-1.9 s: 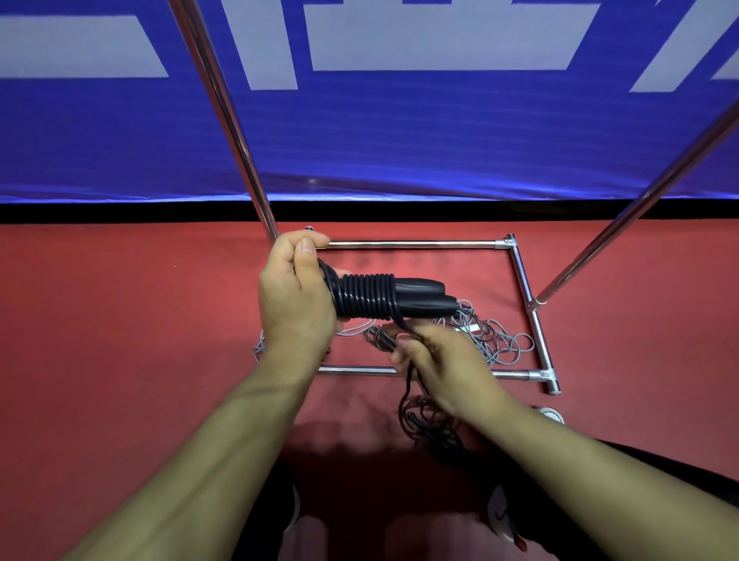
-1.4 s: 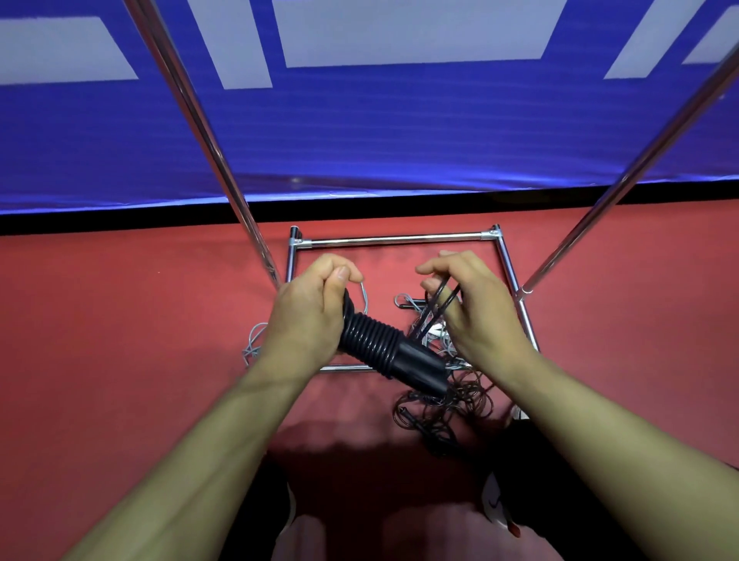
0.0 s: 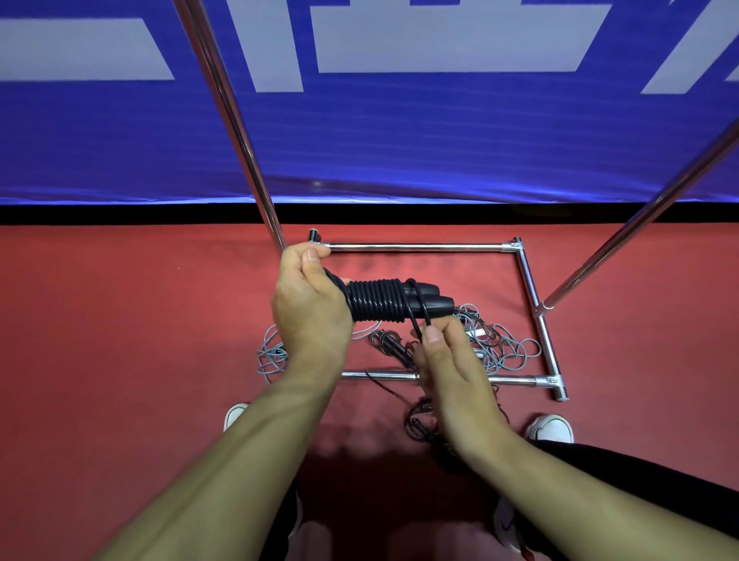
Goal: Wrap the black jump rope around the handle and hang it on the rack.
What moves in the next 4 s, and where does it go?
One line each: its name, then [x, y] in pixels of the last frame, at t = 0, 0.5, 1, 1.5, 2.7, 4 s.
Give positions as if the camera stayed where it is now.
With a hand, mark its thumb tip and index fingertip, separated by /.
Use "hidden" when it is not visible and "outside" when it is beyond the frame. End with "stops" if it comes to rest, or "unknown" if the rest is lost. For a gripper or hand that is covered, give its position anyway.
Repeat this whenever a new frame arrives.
black jump rope: [383, 301] [405, 307] [387, 298] [404, 352] [396, 305] [402, 343]
left hand: [302, 255]/[324, 252] [325, 258]/[349, 257] [306, 254]/[332, 254] [359, 262]/[378, 276] [315, 255]/[337, 252] [348, 267]/[371, 278]
right hand: [421, 329]/[417, 348] [441, 300]/[427, 335] [401, 352]/[380, 346] [444, 334]/[415, 308] [441, 299]/[413, 306] [454, 325]/[425, 317]

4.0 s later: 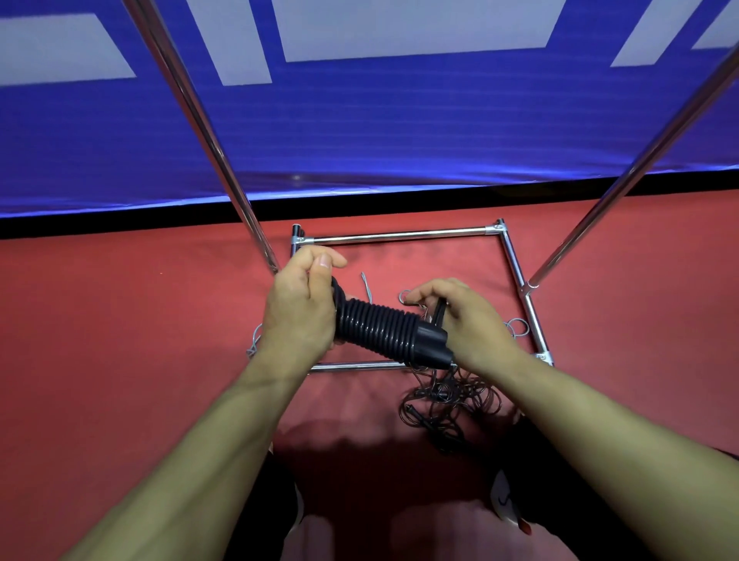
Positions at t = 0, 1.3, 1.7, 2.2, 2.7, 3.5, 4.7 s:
black jump rope: [383, 330] [361, 289] [369, 293] [372, 292] [368, 305] [376, 319] [378, 314]
left hand: [322, 257]/[347, 267] [268, 242]/[292, 235] [279, 246]/[301, 240] [283, 248]/[307, 243] [289, 241]/[315, 243] [318, 253]/[331, 250] [302, 251]/[324, 248]
right hand: [435, 308]/[407, 303] [383, 334]/[418, 345] [422, 285]/[394, 294] [414, 284]/[381, 301] [405, 327]/[383, 332] [434, 313]/[426, 307] [407, 302]/[394, 318]

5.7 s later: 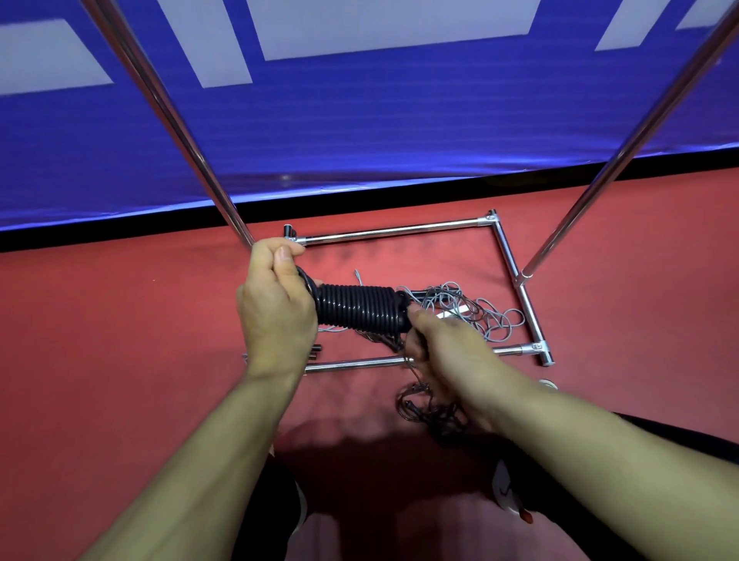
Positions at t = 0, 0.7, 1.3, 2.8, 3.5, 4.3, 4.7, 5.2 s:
black jump rope: [358, 308] [353, 309] [334, 297] [364, 313] [351, 302] [369, 343] [362, 315] [349, 299]
left hand: [277, 252]/[297, 249] [274, 253]/[296, 249] [245, 256]/[264, 248] [289, 256]/[306, 248] [261, 267]/[285, 256] [312, 267]/[326, 270] [277, 259]/[293, 255] [250, 264]/[268, 255]
right hand: [408, 306]/[419, 356] [447, 305]/[449, 312] [380, 308]/[365, 333] [381, 341]/[394, 357] [384, 297]/[381, 349] [417, 333]/[414, 320] [400, 334]/[403, 324] [388, 314]/[403, 310]

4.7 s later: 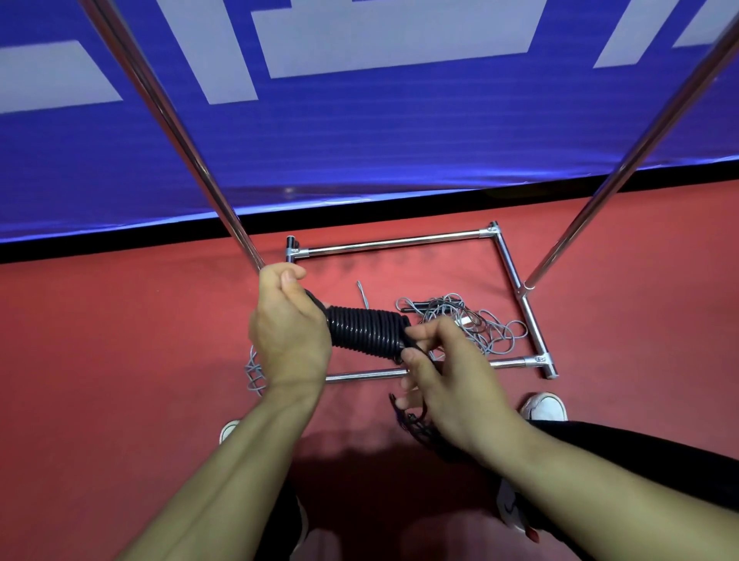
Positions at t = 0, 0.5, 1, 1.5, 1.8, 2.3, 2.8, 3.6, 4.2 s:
black jump rope: [365, 331] [352, 315] [361, 314] [359, 322] [354, 316] [370, 305] [421, 471] outside outside
left hand: [281, 275]/[297, 270] [254, 279]/[272, 270] [259, 278]/[279, 269] [264, 289]/[283, 280] [253, 285]/[272, 276] [284, 278]/[308, 272] [411, 339]/[424, 364] [472, 387]/[495, 398] [603, 499]/[628, 503]
right hand: [404, 349]/[406, 340] [391, 330]/[406, 326] [416, 288]/[402, 316] [401, 300]/[363, 357] [381, 333]/[373, 361] [345, 410]/[357, 439] [428, 438]/[419, 424] [557, 434]/[534, 436] outside/[729, 476]

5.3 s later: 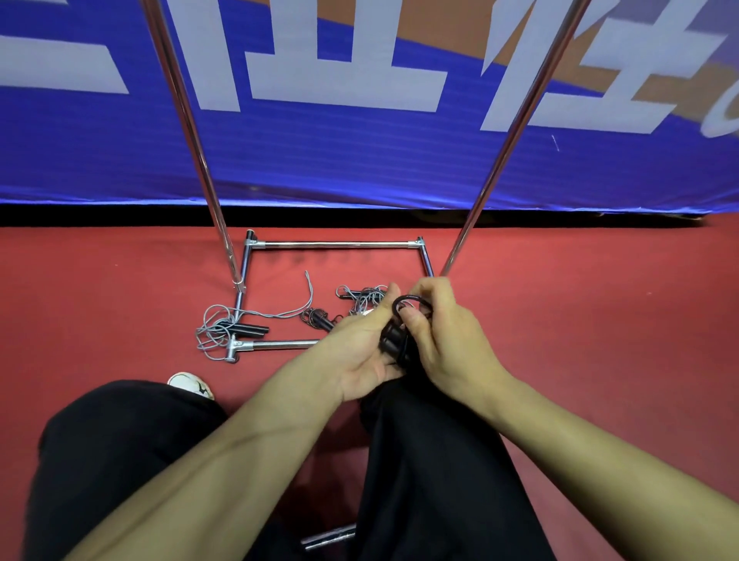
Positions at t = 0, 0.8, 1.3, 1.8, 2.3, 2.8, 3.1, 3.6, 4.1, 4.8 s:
black jump rope: [398, 341] [377, 321] [322, 282] [319, 286] [315, 283] [312, 286] [316, 300] [299, 281] [296, 269] [314, 288]
left hand: [402, 286]/[423, 321] [371, 274]/[376, 268] [309, 230]/[313, 229] [307, 232]/[314, 225] [312, 230]/[315, 221] [306, 225]/[311, 218] [325, 231]/[329, 244] [281, 233]/[286, 229] [269, 225]/[272, 224] [283, 207]/[310, 239]
right hand: [401, 308]/[405, 299] [377, 282]/[365, 272] [309, 238]/[309, 238] [313, 249]/[316, 248] [344, 221]/[329, 230] [315, 242]/[308, 244] [335, 225]/[337, 228] [320, 242]/[316, 261] [321, 257]/[325, 269] [330, 241]/[335, 250]

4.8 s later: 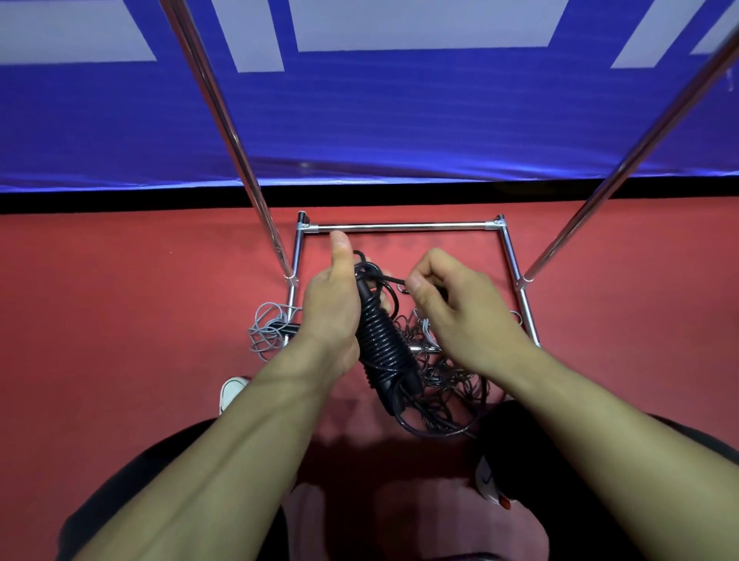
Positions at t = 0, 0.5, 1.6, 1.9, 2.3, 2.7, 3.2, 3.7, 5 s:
black jump rope: [385, 349] [385, 351] [371, 330] [365, 325] [378, 309] [385, 317] [350, 277] [362, 276] [342, 268]
left hand: [339, 226]/[377, 271] [369, 229]/[390, 263] [302, 232]/[333, 267] [298, 236]/[337, 254] [356, 255]/[361, 232] [361, 259]/[372, 276] [291, 238]/[309, 247] [299, 222]/[322, 233] [275, 230]/[300, 240]
right hand: [408, 279]/[416, 295] [378, 299]/[386, 282] [410, 308]/[401, 299] [350, 338]/[362, 329] [370, 317]/[372, 312] [379, 327]/[379, 319] [422, 306]/[421, 296] [397, 261]/[378, 283] [403, 259]/[374, 254]

